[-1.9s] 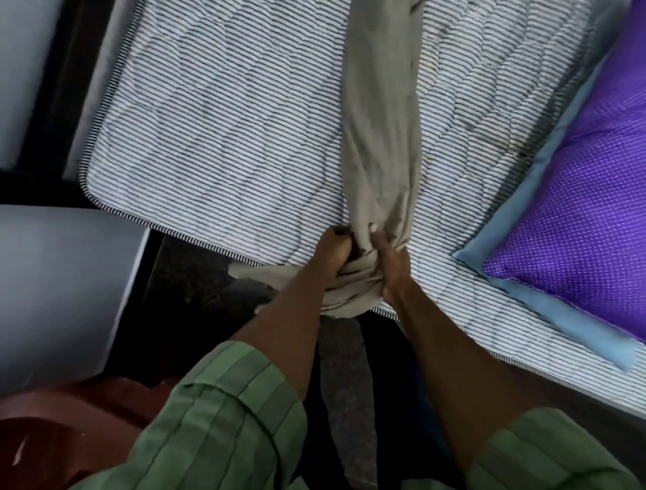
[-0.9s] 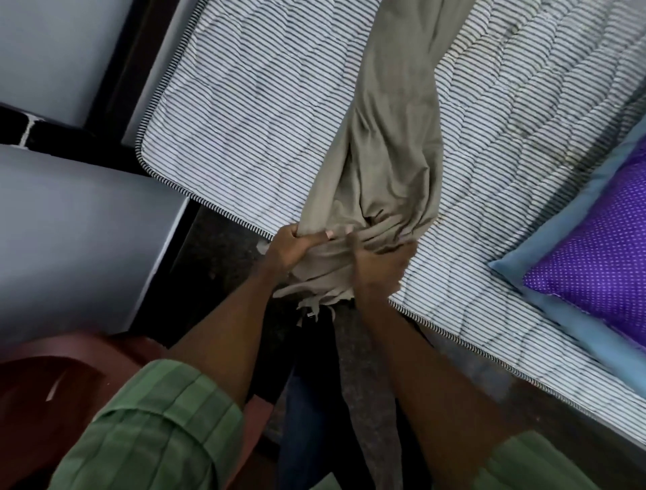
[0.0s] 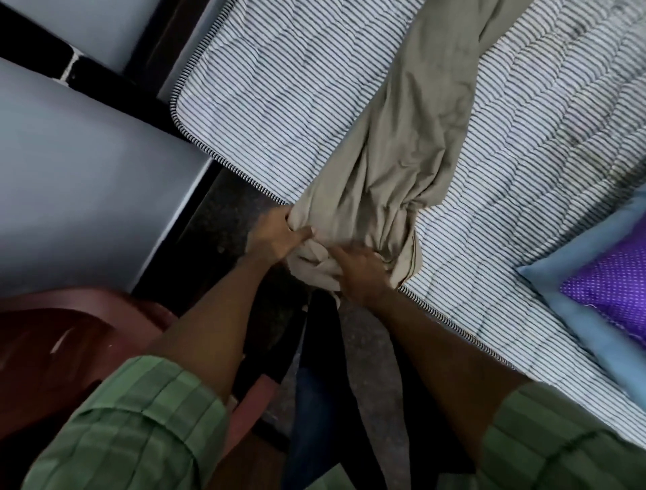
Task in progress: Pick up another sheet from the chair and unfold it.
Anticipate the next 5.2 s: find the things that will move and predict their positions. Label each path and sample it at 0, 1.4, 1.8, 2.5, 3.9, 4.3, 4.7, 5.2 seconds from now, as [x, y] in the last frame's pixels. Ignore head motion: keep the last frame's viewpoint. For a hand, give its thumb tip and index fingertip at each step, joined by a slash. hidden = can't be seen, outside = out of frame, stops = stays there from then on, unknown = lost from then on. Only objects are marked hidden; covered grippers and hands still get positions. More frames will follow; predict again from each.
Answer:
beige bed sheet: [404, 147] [388, 141] [389, 140] [398, 144] [497, 162] [504, 215] [475, 270] [461, 327]
left hand: [315, 229]/[301, 227] [299, 239]/[307, 222] [315, 245]/[302, 233] [346, 253]/[336, 235] [354, 238]/[363, 250] [373, 383]/[341, 302] [260, 323]/[288, 348] [207, 311]/[253, 330]
right hand: [333, 283]/[329, 248] [322, 190]/[312, 199] [337, 206]/[316, 210] [357, 218]/[344, 218] [355, 352]/[353, 294] [414, 307]/[403, 304] [427, 323]/[409, 283] [297, 389]/[290, 378]

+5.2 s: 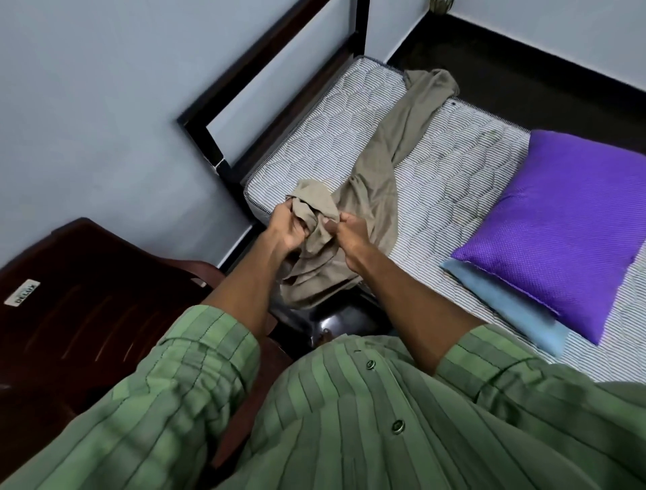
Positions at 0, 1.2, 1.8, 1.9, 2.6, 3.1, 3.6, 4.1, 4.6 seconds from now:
beige bed sheet: [365, 192] [358, 186] [361, 209] [362, 208] [383, 203] [386, 216] [372, 192] [398, 167] [422, 146]
left hand: [297, 201]/[312, 199] [320, 174]/[320, 190] [318, 192]/[317, 198] [336, 188]/[334, 197] [339, 177]/[327, 189] [364, 195]/[349, 188] [334, 137]/[334, 152] [336, 93]/[343, 73] [339, 78]/[341, 78]
right hand: [323, 222]/[321, 221] [378, 175]/[369, 172] [377, 204]/[382, 200] [360, 207]/[368, 200] [410, 196]/[439, 174] [373, 176]/[366, 177] [393, 187]/[386, 179] [441, 173]/[443, 168] [457, 134]/[455, 118]

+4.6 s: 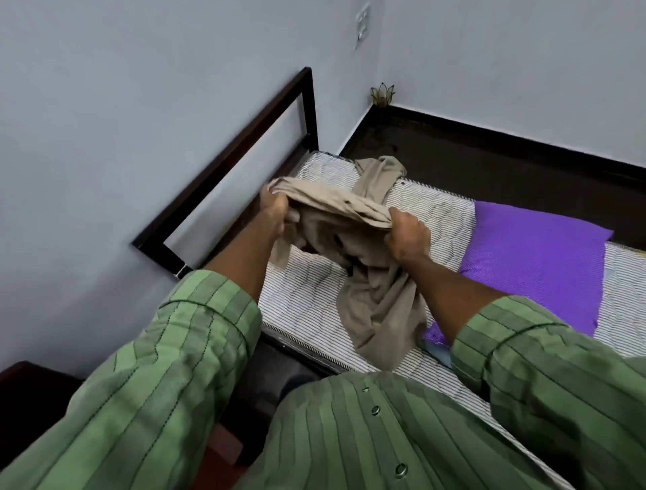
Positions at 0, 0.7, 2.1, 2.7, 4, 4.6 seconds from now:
beige bed sheet: [363, 248] [323, 244] [353, 229] [375, 243] [374, 240] [359, 238]
left hand: [277, 198]/[281, 196] [295, 223]/[290, 211] [360, 220]/[361, 234] [341, 233]/[346, 238] [352, 266]/[348, 265] [341, 236]/[326, 239]
right hand: [393, 235]/[389, 220] [318, 224]/[319, 229] [335, 268]/[339, 273] [350, 282]/[345, 285] [372, 257]/[358, 265] [339, 268]/[332, 272]

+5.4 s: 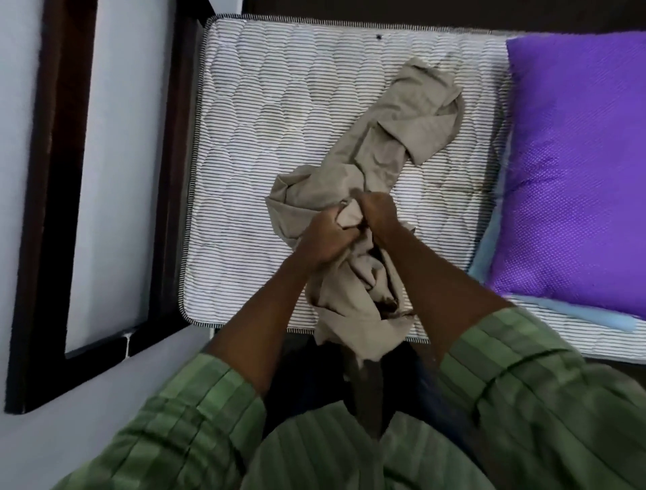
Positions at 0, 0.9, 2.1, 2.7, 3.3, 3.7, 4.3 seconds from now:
beige bed sheet: [358, 202] [362, 208] [351, 209] [356, 212] [344, 209] [322, 207] [329, 200]
left hand: [364, 230]/[352, 213] [347, 225]/[347, 214] [352, 206]/[355, 198] [352, 216]/[355, 206] [338, 211]/[331, 190] [285, 180]/[280, 190] [287, 161]/[290, 162]
right hand: [353, 191]/[352, 203] [378, 163]/[395, 149] [313, 130]/[307, 129] [326, 137]/[339, 139] [289, 98]/[287, 101] [327, 136]/[336, 120] [396, 121]/[386, 125]

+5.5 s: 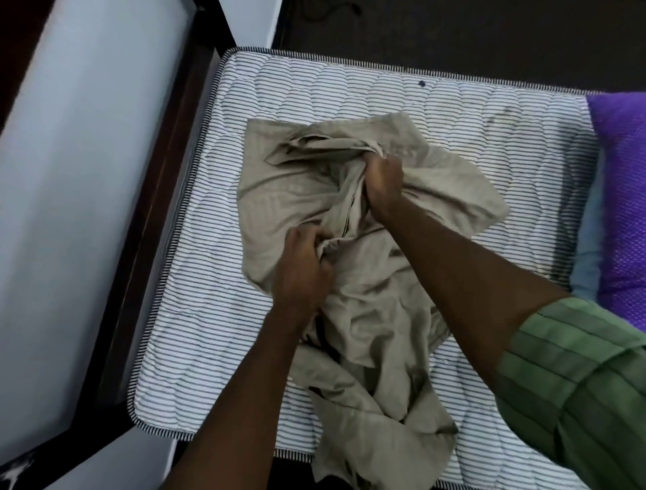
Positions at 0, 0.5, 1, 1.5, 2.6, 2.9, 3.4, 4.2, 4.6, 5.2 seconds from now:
beige bed sheet: [368, 273] [366, 267] [487, 271] [375, 237] [356, 254] [358, 249] [355, 247] [350, 239] [357, 238] [369, 242]
left hand: [324, 258]/[328, 232] [319, 244]/[323, 239] [476, 257]/[476, 257] [299, 187]/[283, 188] [289, 207]/[285, 206] [294, 208]/[282, 203] [284, 188]/[284, 199] [254, 197]/[246, 192] [255, 165]/[250, 161] [269, 162]/[280, 163]
right hand: [368, 155]/[367, 162] [323, 208]/[315, 195] [482, 211]/[494, 207] [330, 118]/[337, 106] [329, 195]/[338, 194] [303, 197]/[296, 186] [288, 196]/[288, 197] [306, 156]/[295, 156] [288, 187]/[284, 186] [309, 141]/[316, 138]

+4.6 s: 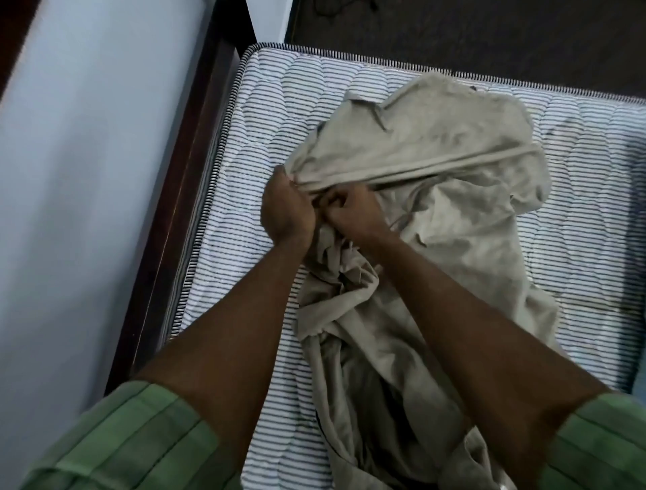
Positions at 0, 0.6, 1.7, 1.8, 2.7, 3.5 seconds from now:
beige bed sheet: [414, 273] [426, 275] [400, 252] [403, 253] [408, 247] [400, 250]
left hand: [291, 185]/[284, 179] [305, 180]/[317, 181] [335, 171]/[340, 133] [341, 179]/[343, 154] [343, 137]/[341, 120] [299, 235]/[268, 226]
right hand: [330, 211]/[325, 210] [354, 157]/[359, 152] [355, 146]/[352, 150] [365, 146]/[363, 157] [384, 172]/[405, 172] [317, 245]/[341, 227]

